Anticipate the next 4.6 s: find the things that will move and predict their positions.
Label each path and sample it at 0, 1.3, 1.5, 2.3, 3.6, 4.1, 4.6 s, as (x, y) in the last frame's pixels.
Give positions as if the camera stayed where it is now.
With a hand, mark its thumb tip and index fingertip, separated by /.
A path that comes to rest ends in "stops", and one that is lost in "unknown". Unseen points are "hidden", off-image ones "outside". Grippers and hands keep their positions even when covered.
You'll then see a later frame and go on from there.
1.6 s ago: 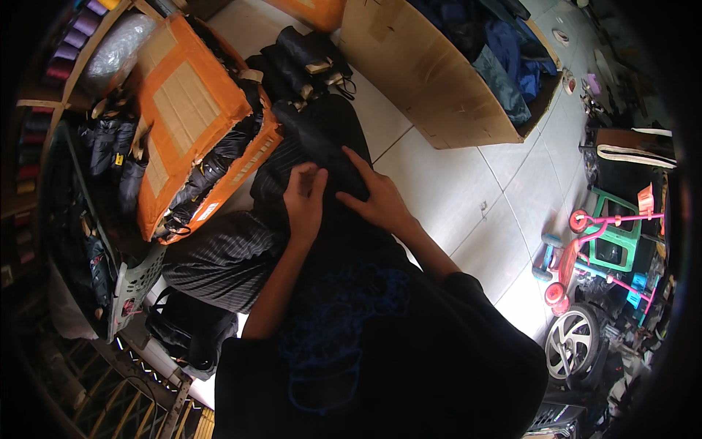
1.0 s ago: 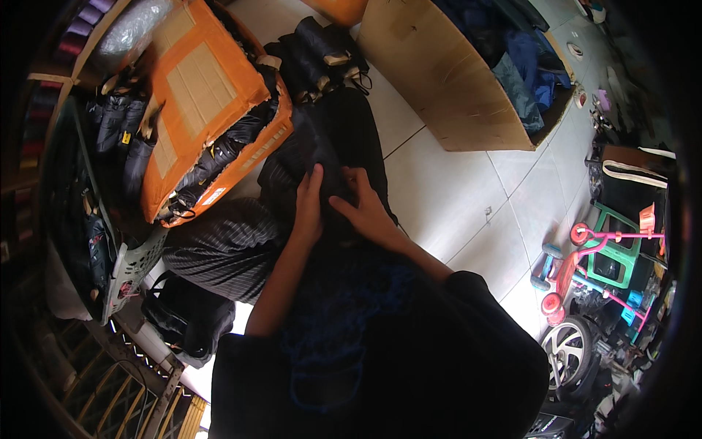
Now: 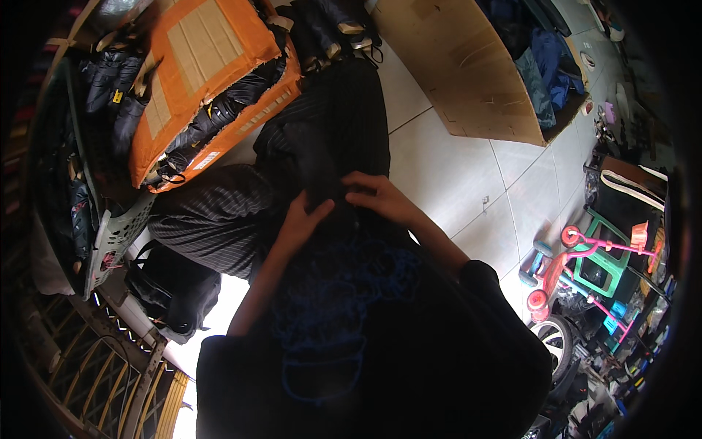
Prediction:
black folded umbrella in sleeve: (320, 176) (334, 179) (337, 176) (339, 176) (345, 76) (316, 22) (313, 15)
black folded umbrella: (127, 123) (127, 123) (127, 123) (127, 123) (127, 123) (127, 123) (139, 107)
left hand: (330, 199)/(326, 186) (350, 211)/(316, 163) (346, 211)/(313, 163) (348, 217)/(344, 214) (310, 188)/(298, 164) (249, 165)/(248, 153) (149, 115)/(127, 96)
right hand: (346, 198)/(342, 187) (349, 201)/(353, 186) (349, 200)/(353, 185) (348, 197)/(348, 171) (336, 107)/(352, 80) (314, 31)/(330, 21) (341, 36)/(347, 24)

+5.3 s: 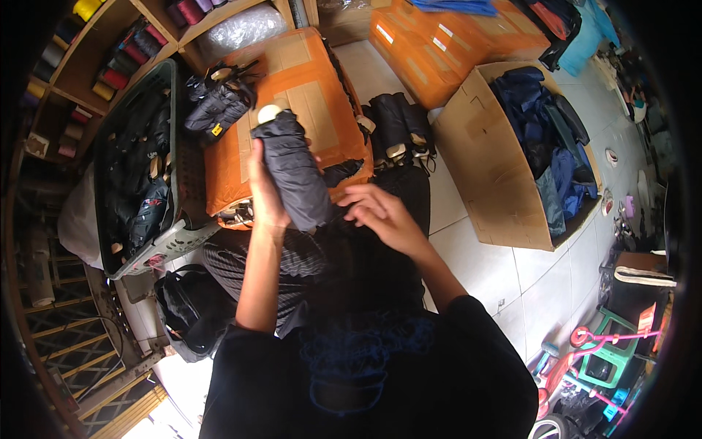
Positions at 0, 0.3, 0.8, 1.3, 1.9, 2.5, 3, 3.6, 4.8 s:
black folded umbrella: (292, 170) (344, 184) (380, 187) (347, 186) (380, 190) (436, 121) (434, 124) stops
black folded umbrella: (226, 113) (226, 113) (226, 113) (226, 113) (226, 113) (226, 113) (226, 113) (224, 119) (375, 201)
left hand: (252, 142)/(301, 139) (348, 178)/(343, 156) (345, 213)/(345, 175) (290, 180)/(310, 160) (385, 195)/(381, 177) (344, 205)/(353, 195) (249, 138)/(246, 131) (238, 127)/(223, 106) (368, 188)/(379, 186)
right hand: (357, 208)/(350, 190) (353, 195)/(356, 167) (439, 168)/(407, 153) (391, 200)/(371, 182) (392, 201)/(380, 185) (429, 131)/(441, 129) (434, 144)/(445, 131) (421, 144)/(426, 133) (433, 180)/(436, 165)

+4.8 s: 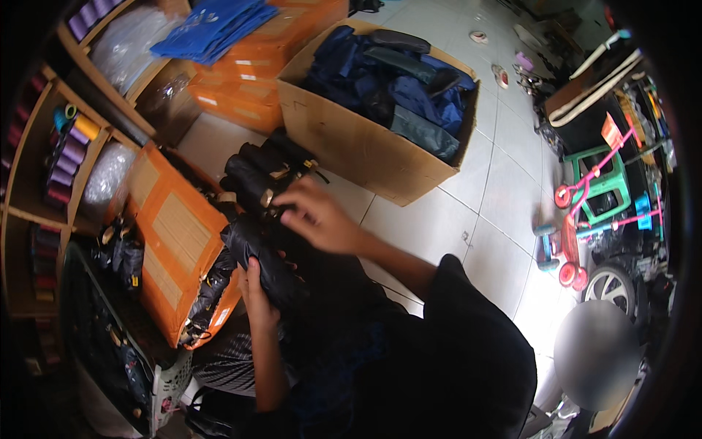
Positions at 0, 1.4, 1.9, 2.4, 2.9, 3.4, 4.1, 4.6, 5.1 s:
black folded umbrella: (264, 261) (271, 291) (276, 290) (301, 304) (304, 307) (344, 271) (355, 292) (353, 290) (357, 296)
black fabric umbrella sleeve: hidden (287, 223) (291, 239) (279, 241) (279, 264) (283, 275) (292, 270) (292, 269) (297, 274)
left hand: (249, 258)/(262, 245) (258, 296)/(275, 276) (267, 292)/(279, 277) (292, 311)/(297, 283) (290, 305)/(290, 289) (329, 293)/(308, 275) (308, 283)/(306, 277) (310, 283)/(307, 276) (322, 286)/(317, 282)
right hand: (290, 213)/(283, 198) (299, 193)/(302, 197) (292, 271)/(278, 248) (287, 248)/(290, 241) (295, 259)/(292, 254) (341, 260)/(335, 256) (340, 307)/(323, 275) (339, 307)/(324, 278) (352, 313)/(334, 288)

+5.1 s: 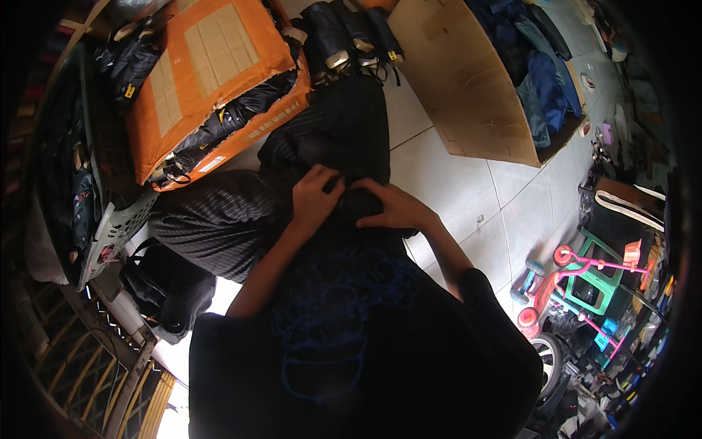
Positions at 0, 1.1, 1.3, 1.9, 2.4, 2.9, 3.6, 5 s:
black folded umbrella: (371, 210) (386, 222) (385, 219) (370, 209) (340, 200) (339, 199) (352, 201) (355, 193)
black fabric umbrella sleeve: (321, 154) (329, 155) (328, 155) (330, 134) (317, 115) (332, 131) (343, 130) (335, 124)
left hand: (341, 180)/(338, 173) (349, 182)/(350, 173) (352, 183)/(352, 175) (344, 177)/(348, 167) (316, 158)/(309, 154) (311, 153)/(312, 148) (337, 149)/(335, 151) (330, 164)/(328, 147)
right hand: (360, 225)/(353, 189) (381, 203)/(367, 193) (376, 197)/(369, 189) (358, 184)/(370, 163) (341, 180)/(346, 166) (346, 173)/(343, 167) (352, 177)/(355, 166) (361, 168)/(357, 153)

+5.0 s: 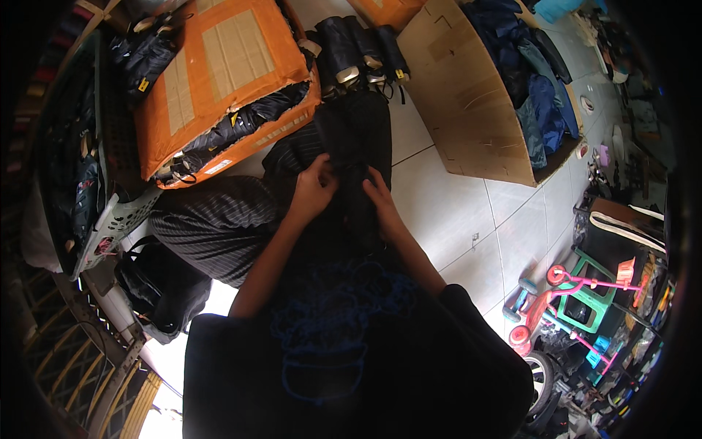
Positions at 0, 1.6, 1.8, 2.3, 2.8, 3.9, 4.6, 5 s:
black folded umbrella: (356, 206) (344, 219) (345, 216) (346, 218) (350, 216) (349, 212) (352, 223) (343, 224)
black fabric umbrella sleeve: (341, 137) (336, 157) (341, 151) (340, 156) (348, 155) (348, 167) (357, 189) (342, 185)
left hand: (334, 176)/(333, 159) (328, 180)/(330, 174) (331, 176)/(330, 172) (333, 180)/(331, 173) (338, 180)/(340, 175) (358, 211)/(348, 191) (354, 241)/(347, 219) (342, 223)/(338, 202)
right hand: (364, 182)/(361, 167) (347, 189)/(360, 185) (352, 186)/(365, 185) (348, 188)/(366, 186) (354, 188)/(371, 192) (366, 201)/(367, 194) (344, 228)/(348, 211) (353, 235)/(352, 201)

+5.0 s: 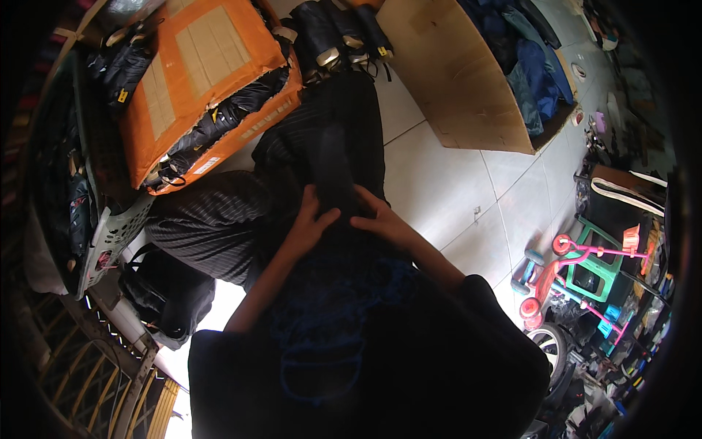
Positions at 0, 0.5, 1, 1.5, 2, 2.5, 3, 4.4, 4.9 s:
black folded umbrella: (339, 209) (335, 209) (333, 206) (334, 211) (339, 203) (341, 208) (341, 205) (337, 201) (323, 213)
black fabric umbrella sleeve: (333, 169) (313, 165) (315, 168) (316, 168) (327, 157) (326, 156) (327, 151) (325, 144) (311, 177)
left hand: (337, 208)/(332, 187) (336, 185)/(333, 175) (340, 194)/(334, 181) (324, 207)/(304, 183) (329, 205)/(330, 201) (326, 203)/(324, 197) (328, 190)/(326, 186) (324, 195)/(324, 190) (335, 210)/(325, 196)
right hand: (349, 219)/(346, 184) (332, 218)/(342, 184) (332, 221)/(336, 194) (339, 211)/(340, 194) (336, 204)/(353, 182) (350, 183)/(348, 179) (342, 192)/(351, 177) (340, 191)/(348, 161) (331, 203)/(336, 173)

